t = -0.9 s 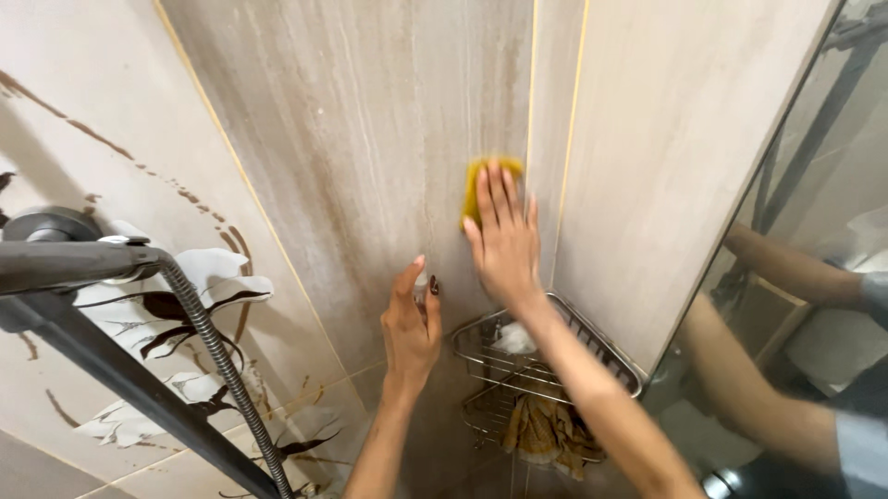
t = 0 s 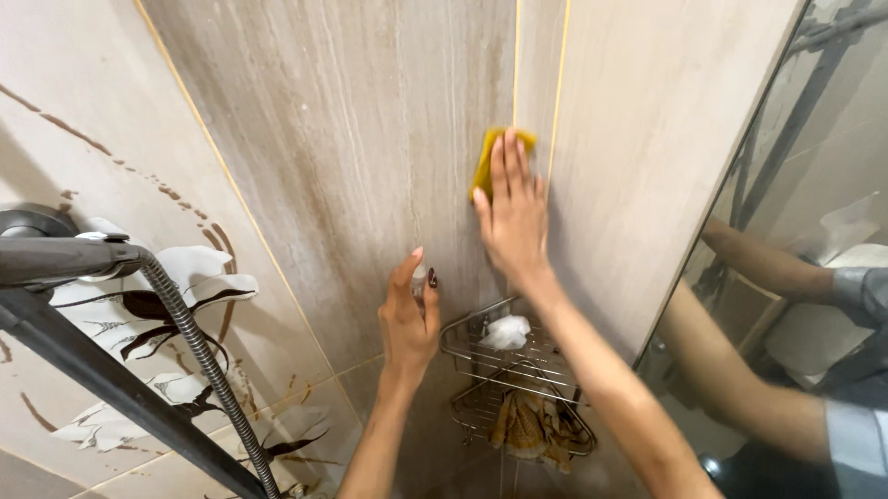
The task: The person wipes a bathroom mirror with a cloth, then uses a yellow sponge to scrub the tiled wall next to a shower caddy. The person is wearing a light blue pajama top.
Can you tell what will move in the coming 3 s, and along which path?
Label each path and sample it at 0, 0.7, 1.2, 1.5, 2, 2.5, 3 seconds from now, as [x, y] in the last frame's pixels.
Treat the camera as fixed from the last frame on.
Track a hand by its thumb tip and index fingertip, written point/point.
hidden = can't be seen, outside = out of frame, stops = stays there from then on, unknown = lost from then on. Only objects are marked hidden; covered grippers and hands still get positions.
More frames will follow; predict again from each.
yellow sponge: [501, 164] [514, 246] [514, 232] [482, 269] [508, 268] [478, 245] [462, 237]
small clear spray bottle: [418, 280] [414, 311] [414, 313] [411, 322] [406, 327] [369, 321] [359, 326]
left hand: [429, 282]/[414, 251] [423, 313]/[411, 283] [424, 315]/[412, 283] [420, 325]/[408, 294] [414, 329]/[403, 300] [380, 321]/[363, 295] [368, 326]/[352, 299]
right hand: [477, 191]/[502, 141] [496, 262]/[526, 230] [499, 247]/[525, 214] [471, 290]/[476, 253] [493, 286]/[507, 251] [472, 268]/[468, 236] [457, 268]/[455, 233]

